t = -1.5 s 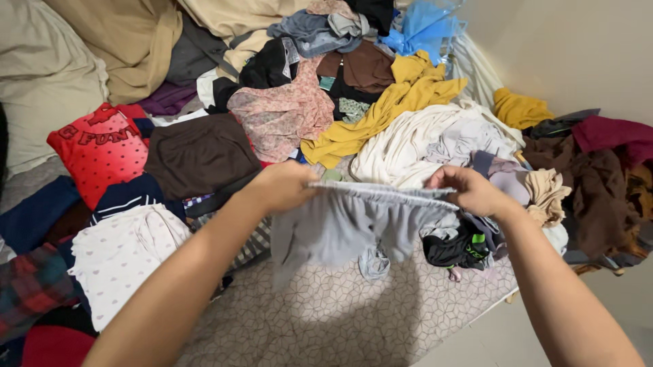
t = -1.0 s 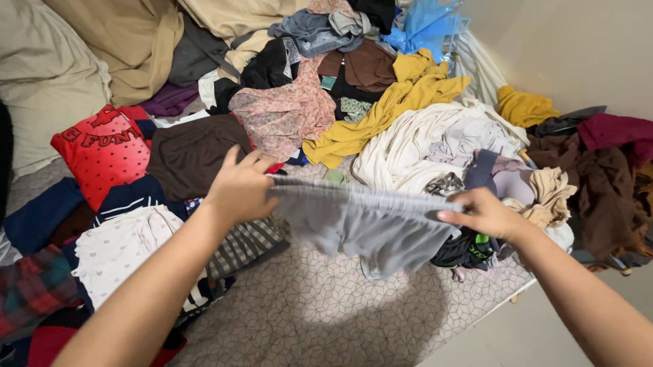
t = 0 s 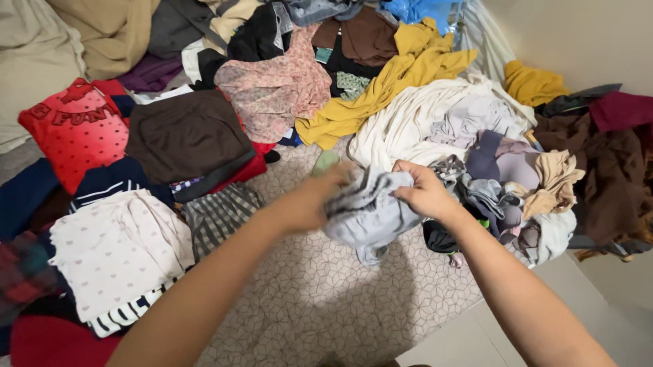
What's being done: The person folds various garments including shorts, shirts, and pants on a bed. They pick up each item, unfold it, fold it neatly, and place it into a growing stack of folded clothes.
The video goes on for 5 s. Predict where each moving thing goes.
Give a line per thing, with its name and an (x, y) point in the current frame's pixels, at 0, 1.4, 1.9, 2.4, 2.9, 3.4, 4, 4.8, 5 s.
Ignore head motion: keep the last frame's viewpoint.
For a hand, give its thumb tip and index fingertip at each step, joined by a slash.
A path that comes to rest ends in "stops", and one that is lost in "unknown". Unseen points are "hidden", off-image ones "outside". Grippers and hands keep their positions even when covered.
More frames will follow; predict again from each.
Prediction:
light gray shorts: (372, 209) (335, 284) (340, 270) (337, 264) (218, 214) stops
gray and white checked shorts: (449, 171) (449, 171) (449, 171) (449, 171) (449, 171) (449, 171) (445, 172) (415, 162) (415, 143)
left hand: (330, 218)/(350, 172) (311, 317)/(312, 302) (309, 277)/(304, 286) (314, 253)/(304, 256) (191, 231)/(160, 225) (309, 242)/(299, 232) (427, 210)/(420, 203) (412, 151)/(395, 128) (420, 172)/(403, 142)
right hand: (392, 193)/(391, 183) (376, 333)/(369, 311) (365, 280)/(376, 287) (350, 255)/(360, 255) (258, 213)/(270, 195) (357, 246)/(360, 240) (440, 192)/(439, 180) (469, 225)/(461, 215) (435, 184)/(436, 151)

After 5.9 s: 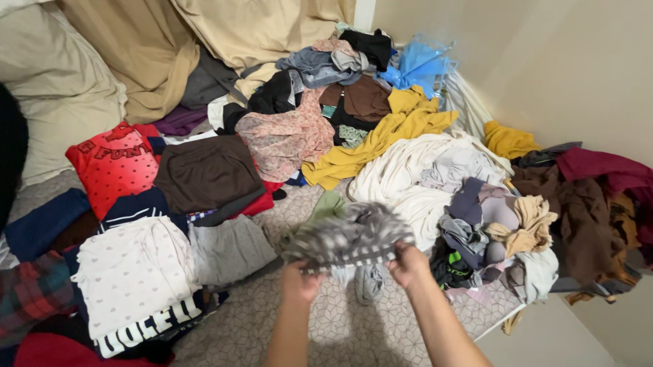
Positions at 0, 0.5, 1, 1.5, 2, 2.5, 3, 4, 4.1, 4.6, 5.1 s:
gray and white checked shorts: (349, 238) (404, 275) (362, 204) (348, 243) (362, 165) (368, 171) (350, 190) (319, 209) (328, 199) (307, 226) (326, 220)
left hand: (303, 258)/(311, 251) (346, 284)/(389, 307) (284, 231)/(283, 192) (279, 249)/(292, 215) (354, 184)/(390, 164) (310, 233)/(307, 224) (266, 171)/(279, 168) (234, 190)/(257, 183) (248, 195)/(257, 190) (294, 199)/(293, 192) (238, 189)/(224, 177)
right hand: (394, 238)/(384, 233) (451, 179)/(428, 194) (419, 279)/(426, 273) (424, 270)/(430, 265) (365, 182)/(394, 165) (430, 96)/(413, 89) (432, 158)/(399, 164) (397, 204)/(410, 199) (402, 185)/(411, 179) (355, 194)/(354, 191) (394, 201)/(399, 188)

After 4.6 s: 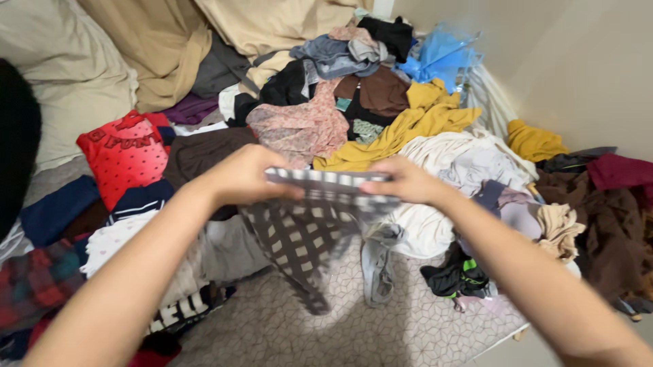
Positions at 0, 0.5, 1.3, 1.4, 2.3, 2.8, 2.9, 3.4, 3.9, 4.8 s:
gray and white checked shorts: (311, 224) (333, 218) (343, 259) (342, 262) (341, 264) (343, 306) (347, 307) (329, 290) (238, 256) (238, 256)
left hand: (298, 196)/(297, 189) (243, 184)/(229, 172) (308, 238)/(354, 208) (301, 253)/(350, 228) (305, 298)/(322, 281) (318, 313)/(317, 289) (316, 290)/(302, 274) (295, 286)/(293, 287) (203, 264)/(167, 248) (362, 206)/(346, 194)
right hand: (362, 193)/(361, 189) (402, 202)/(408, 188) (366, 214)/(356, 163) (364, 229)/(355, 197) (367, 316)/(365, 308) (375, 348)/(374, 332) (370, 317)/(378, 309) (345, 283)/(350, 282) (272, 270)/(286, 249) (389, 190)/(395, 170)

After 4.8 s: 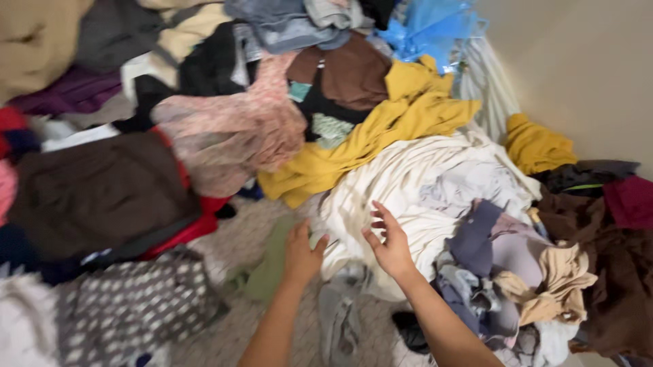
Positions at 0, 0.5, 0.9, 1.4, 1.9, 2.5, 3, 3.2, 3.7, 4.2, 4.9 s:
reddish-brown garment: (354, 71) (354, 71) (369, 73) (409, 62) (405, 225) outside outside outside outside outside outside
left hand: (327, 239)/(306, 219) (331, 232)/(294, 205) (334, 231)/(294, 207) (331, 227)/(291, 206) (334, 250)/(326, 245) outside/(259, 339) outside outside outside/(291, 331) (330, 321)/(336, 287) outside
right hand: (364, 232)/(375, 202) (381, 157)/(381, 136) (365, 116)/(367, 81) (425, 74)/(420, 72) (425, 215)/(421, 191) (403, 355)/(377, 331) outside outside/(542, 349) outside outside/(409, 362) outside

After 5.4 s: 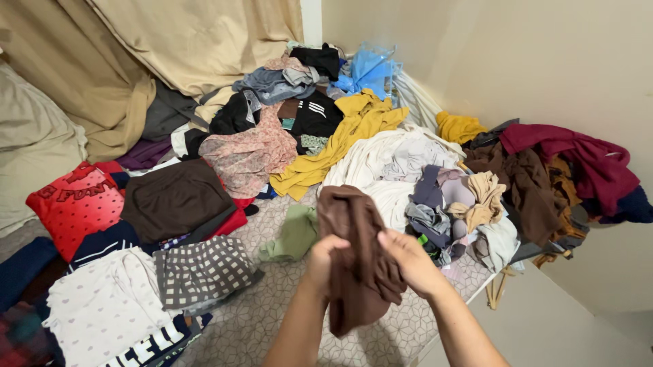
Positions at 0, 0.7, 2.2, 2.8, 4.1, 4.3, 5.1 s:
reddish-brown garment: (357, 255) (347, 232) (330, 181) (310, 178) (333, 254) (340, 297) (337, 276)
left hand: (338, 241)/(356, 237) (263, 204)/(280, 200) (221, 127)/(231, 121) (174, 98)/(194, 100) (267, 320)/(260, 341) (279, 359)/outside (283, 300)/(279, 312)
right hand: (379, 236)/(366, 245) (463, 240)/(470, 225) (423, 160)/(419, 140) (440, 118)/(429, 138) (410, 301)/(398, 299) outside/(408, 362) (383, 288)/(398, 282)

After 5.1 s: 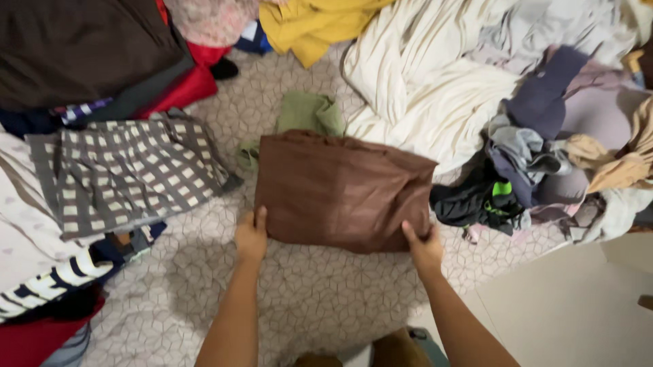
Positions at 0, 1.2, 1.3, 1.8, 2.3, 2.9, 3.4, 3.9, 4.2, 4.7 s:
reddish-brown garment: (345, 194) (355, 199) (352, 206) (380, 280) (323, 184) (326, 270) (316, 245) (324, 246) (296, 260) outside
left hand: (266, 211)/(261, 220) (281, 203)/(278, 206) (282, 196)/(280, 193) (345, 266)/(381, 230) (256, 313)/(276, 297) (337, 320)/(347, 296) (282, 263)/(284, 263) (288, 248)/(280, 254) (229, 266)/(229, 263) outside
right hand: (405, 227)/(424, 217) (415, 226)/(416, 223) (419, 236)/(426, 234) (440, 234)/(424, 224) (380, 276)/(376, 233) (374, 360)/(363, 347) (334, 205)/(343, 178) (369, 235)/(377, 235) (352, 253)/(342, 250) outside

